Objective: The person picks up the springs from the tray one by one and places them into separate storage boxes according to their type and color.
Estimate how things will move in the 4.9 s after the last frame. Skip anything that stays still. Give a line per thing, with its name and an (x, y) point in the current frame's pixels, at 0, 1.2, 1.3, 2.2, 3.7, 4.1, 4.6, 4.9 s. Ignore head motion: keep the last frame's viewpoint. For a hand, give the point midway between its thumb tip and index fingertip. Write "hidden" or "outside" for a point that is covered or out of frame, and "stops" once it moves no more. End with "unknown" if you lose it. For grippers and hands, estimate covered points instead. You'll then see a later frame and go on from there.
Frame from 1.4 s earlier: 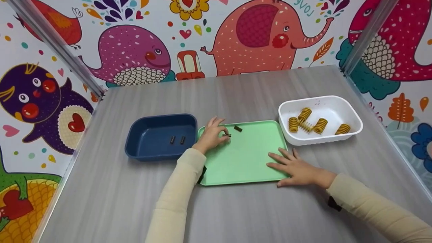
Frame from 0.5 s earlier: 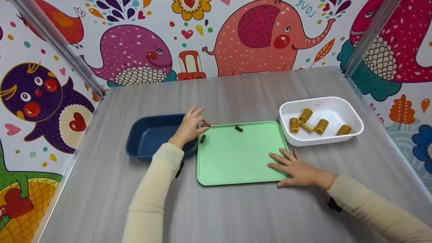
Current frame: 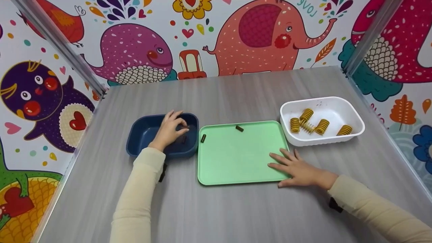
small dark brown spring: (186, 127) (170, 140) stops
small dark brown spring: (240, 128) (240, 128) (240, 128) (240, 128) (240, 128) (240, 129) (239, 132) (244, 137)
left hand: (187, 132) (168, 145) (168, 145) (175, 136) (239, 134) (241, 135) (238, 138) (243, 140)

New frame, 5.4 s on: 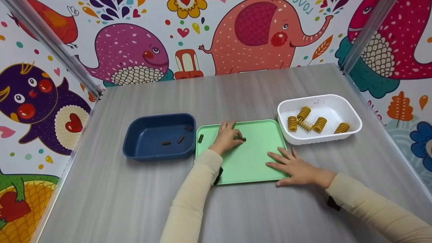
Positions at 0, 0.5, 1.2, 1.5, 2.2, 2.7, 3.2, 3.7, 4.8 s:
small dark brown spring: (242, 139) (243, 140) (238, 141) (237, 141) (232, 135) (218, 126) (199, 124) (181, 126) (172, 144)
left hand: (242, 143) (243, 145) (239, 146) (237, 146) (233, 139) (219, 131) (199, 129) (182, 131) (171, 148)

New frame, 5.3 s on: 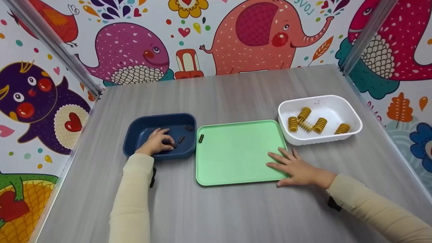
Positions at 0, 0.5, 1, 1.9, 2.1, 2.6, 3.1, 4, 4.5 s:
left hand: (172, 151) (171, 143) (184, 134) (229, 145) (228, 146) unknown

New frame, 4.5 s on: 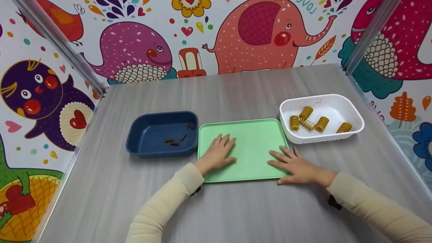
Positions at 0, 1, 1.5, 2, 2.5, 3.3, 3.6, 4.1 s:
small dark brown spring: hidden (231, 139) (234, 139) (231, 136) (227, 123) (191, 123) (187, 128) (189, 137)
left hand: (236, 152) (232, 143) (235, 144) (233, 141) (227, 128) (191, 127) (187, 132) (188, 140)

